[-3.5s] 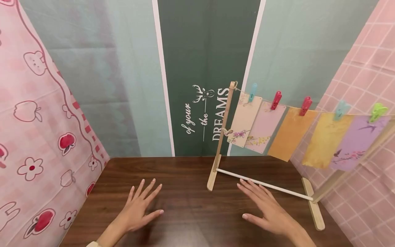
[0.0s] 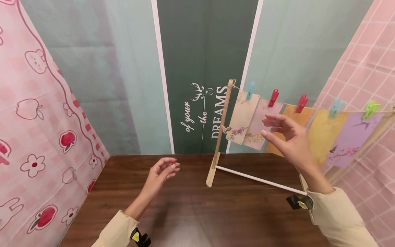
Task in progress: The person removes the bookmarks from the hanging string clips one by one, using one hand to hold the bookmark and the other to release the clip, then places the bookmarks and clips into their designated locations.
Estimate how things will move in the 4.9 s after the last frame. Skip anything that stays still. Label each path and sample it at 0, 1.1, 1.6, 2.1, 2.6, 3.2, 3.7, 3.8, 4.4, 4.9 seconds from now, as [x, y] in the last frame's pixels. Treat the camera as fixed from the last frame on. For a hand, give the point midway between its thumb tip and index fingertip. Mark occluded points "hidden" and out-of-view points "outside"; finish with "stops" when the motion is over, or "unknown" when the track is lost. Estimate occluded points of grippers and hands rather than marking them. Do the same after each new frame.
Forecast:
left hand: [178, 164] [200, 159] [206, 154] [211, 152] [215, 150] [218, 144] [220, 143] [220, 144] [225, 144] [227, 143]
right hand: [271, 125] [277, 102] [275, 95] [271, 92] [269, 88] [263, 85] [258, 85] stops

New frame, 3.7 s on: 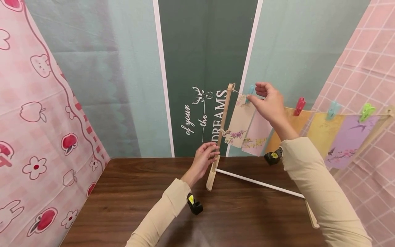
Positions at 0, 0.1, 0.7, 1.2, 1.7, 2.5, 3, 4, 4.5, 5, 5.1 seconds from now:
left hand: [220, 145] [220, 146] [225, 146] [227, 145] [227, 145] [231, 147] [231, 147] [229, 146] [228, 146] [224, 146] [223, 146]
right hand: [257, 88] [257, 88] [255, 86] [257, 85] [257, 86] [256, 87] [256, 87] [258, 85] [260, 80] [263, 79] [264, 80]

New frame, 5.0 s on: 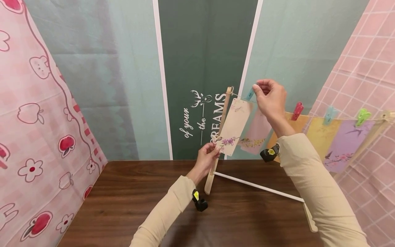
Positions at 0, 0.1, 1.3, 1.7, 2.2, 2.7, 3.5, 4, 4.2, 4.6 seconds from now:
cream bookmark with purple flowers: [234, 127] [233, 126] [229, 128] [223, 128] [216, 128] [207, 127] [193, 133] [185, 139] [182, 143] [178, 147]
light blue clothespin: [251, 94] [252, 94] [255, 100] [256, 105] [256, 110] [259, 113] [262, 127] [263, 131] [262, 134] [262, 140]
left hand: [223, 149] [222, 149] [214, 151] [210, 153] [204, 154] [197, 154] [186, 160] [178, 167] [175, 170] [171, 174]
right hand: [261, 83] [263, 83] [264, 88] [264, 93] [264, 101] [266, 107] [267, 122] [269, 127] [268, 131] [269, 137]

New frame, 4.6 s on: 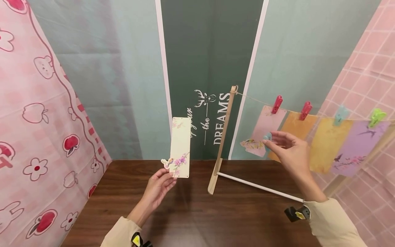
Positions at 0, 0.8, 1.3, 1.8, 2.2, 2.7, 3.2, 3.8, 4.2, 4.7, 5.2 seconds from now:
cream bookmark with purple flowers: [180, 148] [172, 161] [167, 164] [164, 170] [163, 175] [161, 180] [159, 186] [158, 189] [157, 191] [156, 195] [157, 198]
light blue clothespin: [267, 141] [267, 158] [267, 166] [267, 174] [268, 178] [269, 188] [268, 196] [267, 200] [266, 204] [265, 208] [264, 212]
left hand: [174, 175] [165, 188] [161, 191] [158, 198] [156, 202] [154, 206] [152, 212] [150, 216] [150, 217] [149, 221] [150, 223]
right hand: [275, 138] [274, 154] [274, 162] [275, 171] [275, 175] [276, 185] [275, 193] [273, 199] [271, 202] [271, 207] [270, 213]

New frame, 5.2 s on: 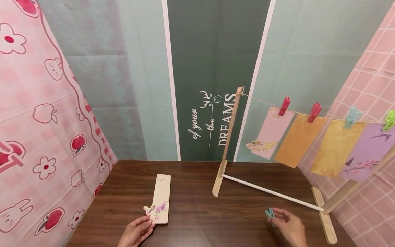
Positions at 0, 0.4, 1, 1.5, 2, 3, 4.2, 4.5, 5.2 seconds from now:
light blue clothespin: [270, 216] [269, 219] [268, 223] [268, 227] [267, 229] stops
left hand: [154, 224] [155, 224] [155, 226] [155, 227] [154, 227] [150, 226] [156, 215] [161, 211] [170, 201]
right hand: [276, 217] [275, 220] [273, 223] [272, 226] [271, 230] [274, 224] [277, 207] [278, 203] [287, 194]

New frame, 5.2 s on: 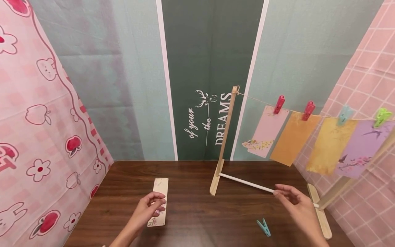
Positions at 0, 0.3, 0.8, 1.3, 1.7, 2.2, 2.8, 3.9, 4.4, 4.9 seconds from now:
left hand: [167, 201] [172, 199] [179, 195] [186, 190] [191, 187] [196, 178] [208, 171] [219, 156] [226, 150] [232, 145]
right hand: [282, 191] [283, 189] [284, 186] [288, 179] [291, 174] [293, 166] [293, 155] [297, 133] [300, 122] [299, 114]

